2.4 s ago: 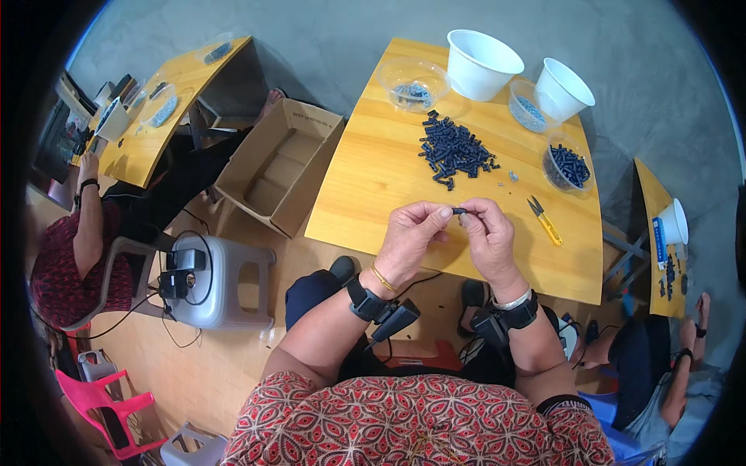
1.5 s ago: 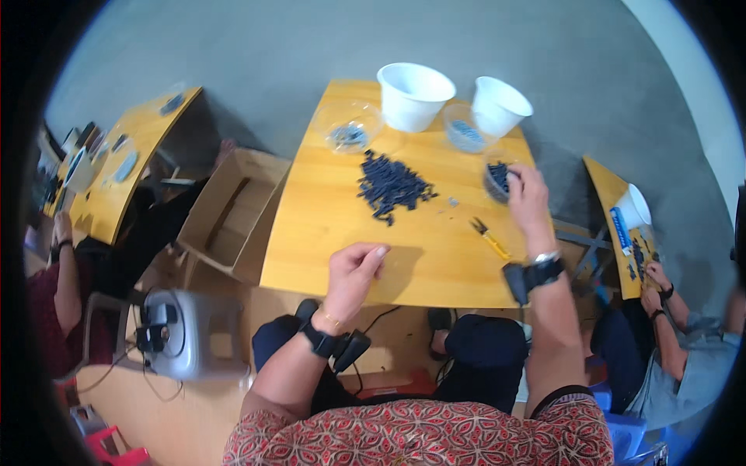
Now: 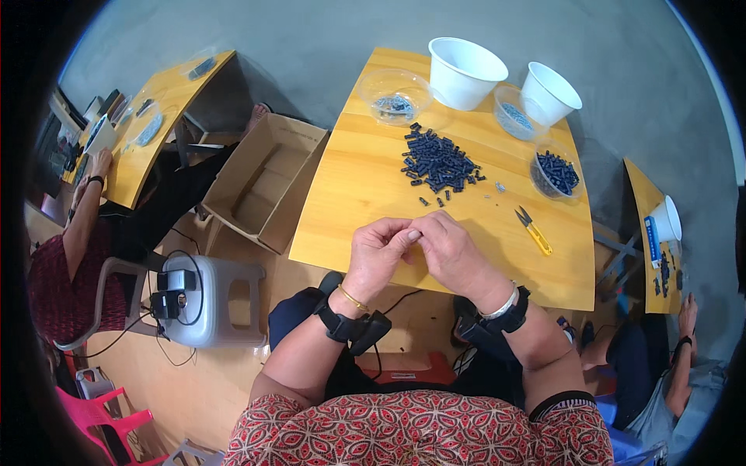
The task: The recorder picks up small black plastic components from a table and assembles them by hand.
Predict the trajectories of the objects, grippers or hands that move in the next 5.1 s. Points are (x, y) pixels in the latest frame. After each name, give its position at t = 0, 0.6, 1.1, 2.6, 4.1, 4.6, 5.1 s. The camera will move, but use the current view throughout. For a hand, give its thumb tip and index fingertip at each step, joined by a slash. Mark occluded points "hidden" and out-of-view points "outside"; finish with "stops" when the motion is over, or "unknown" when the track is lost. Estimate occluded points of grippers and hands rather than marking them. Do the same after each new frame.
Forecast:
small black plastic component: hidden (401, 223) (406, 225) (433, 232) (433, 232) (423, 226) (413, 220)
left hand: (412, 234)/(416, 228) (393, 223)/(403, 224) (400, 231)/(406, 222) (422, 236)/(431, 231) (422, 236)/(427, 232) (425, 243)/(428, 241) (402, 223)/(411, 219)
right hand: (418, 241)/(417, 235) (441, 204)/(443, 200) (435, 200)/(437, 198) (450, 228)/(451, 225) (437, 257)/(443, 211) (425, 270)/(431, 226) (437, 200)/(436, 195)

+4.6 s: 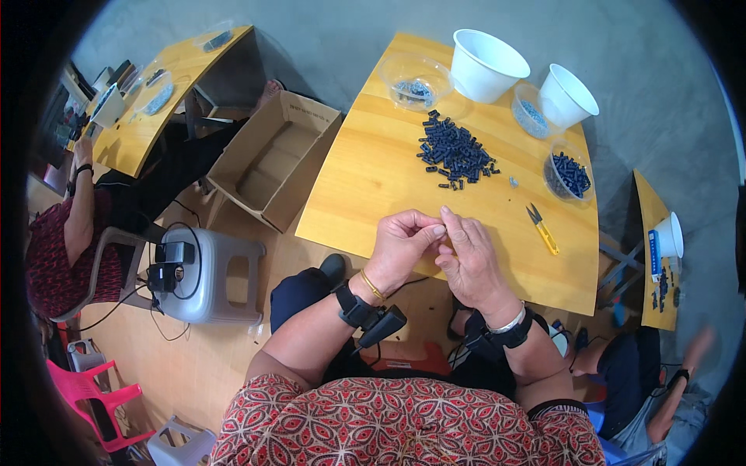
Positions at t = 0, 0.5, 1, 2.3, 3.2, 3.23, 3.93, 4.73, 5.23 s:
small black plastic component: (436, 213) (426, 205) (438, 217) (442, 224) (445, 228) (445, 228) (445, 224) (457, 239) hidden
small black plastic component: (444, 185) (444, 183) (459, 222) (451, 225) (451, 228) (451, 229) (452, 225) hidden hidden
left hand: (436, 230)/(439, 229) (415, 208)/(424, 204) (427, 220)/(436, 214) (432, 225)/(440, 222) (436, 230)/(444, 225) (437, 231)/(444, 225) (435, 224)/(442, 222) (452, 246)/(454, 241) (458, 261)/(459, 259)
right hand: (435, 257)/(444, 213) (450, 189)/(450, 184) (459, 231)/(461, 223) (453, 228)/(456, 227) (451, 230)/(456, 232) (450, 230)/(455, 232) (463, 226)/(460, 221) (469, 246)/(469, 246) (474, 217)/(466, 209)

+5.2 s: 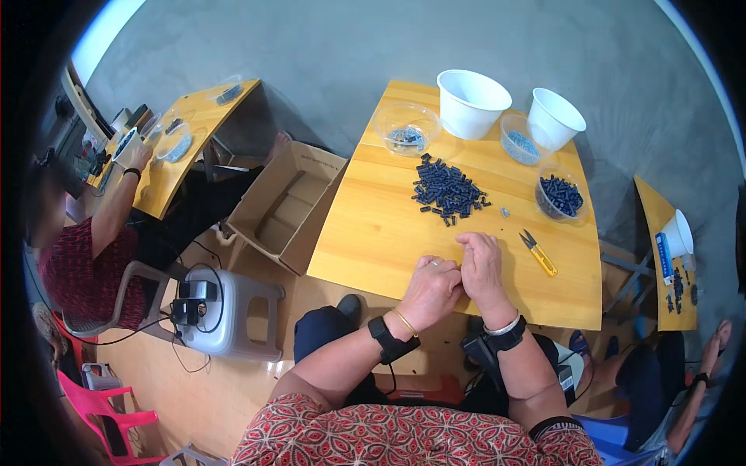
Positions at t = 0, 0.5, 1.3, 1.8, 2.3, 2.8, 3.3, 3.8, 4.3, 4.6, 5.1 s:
left hand: (456, 290)/(456, 289) (452, 285)/(451, 288) (463, 267)/(459, 276) (474, 311)/(478, 313) (467, 313)/(466, 311) (475, 307)/(477, 303) (454, 273)/(457, 278) (428, 257)/(433, 258) stops
right hand: (468, 249)/(460, 243) (464, 254)/(460, 256) (475, 286)/(478, 272) (495, 310)/(499, 303) (501, 306)/(503, 293) (490, 305)/(491, 294) (581, 202)/(582, 198) (482, 219)/(483, 215) (473, 217)/(473, 213) (475, 224)/(472, 218) (471, 226)/(471, 222)

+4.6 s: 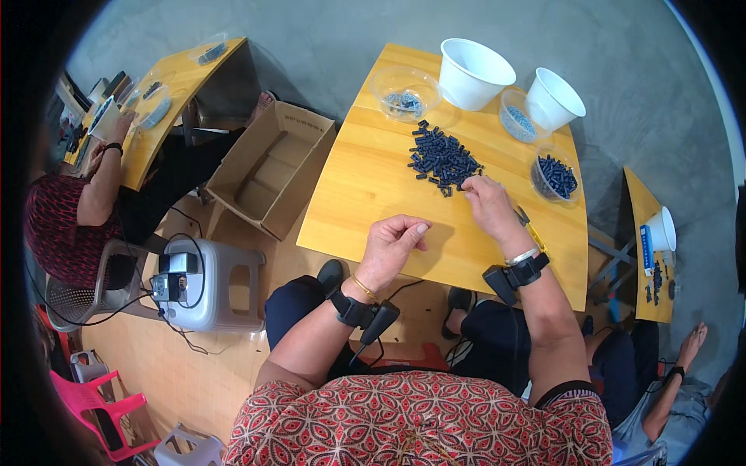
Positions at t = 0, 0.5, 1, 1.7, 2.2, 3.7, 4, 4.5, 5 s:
small black plastic component: hidden (464, 192) (469, 206) hidden hidden hidden hidden hidden hidden
small black plastic component: hidden hidden hidden hidden (461, 210) (428, 230) (438, 232) (441, 235) (441, 241)
left hand: (423, 229)/(428, 229) (424, 230)/(429, 229) (419, 228)/(424, 223) (420, 230)/(425, 225) (420, 233)/(425, 227) (421, 233)/(427, 228) (429, 236)/(437, 231) (432, 240)/(441, 231) (431, 243)/(442, 237)
right hand: (470, 196)/(468, 190) (466, 198)/(466, 194) (470, 212)/(470, 209) (467, 196)/(466, 190) (465, 218)/(464, 212) (496, 208)/(498, 209) (474, 232)/(475, 229) (448, 238)/(451, 235) (449, 244)/(443, 234)

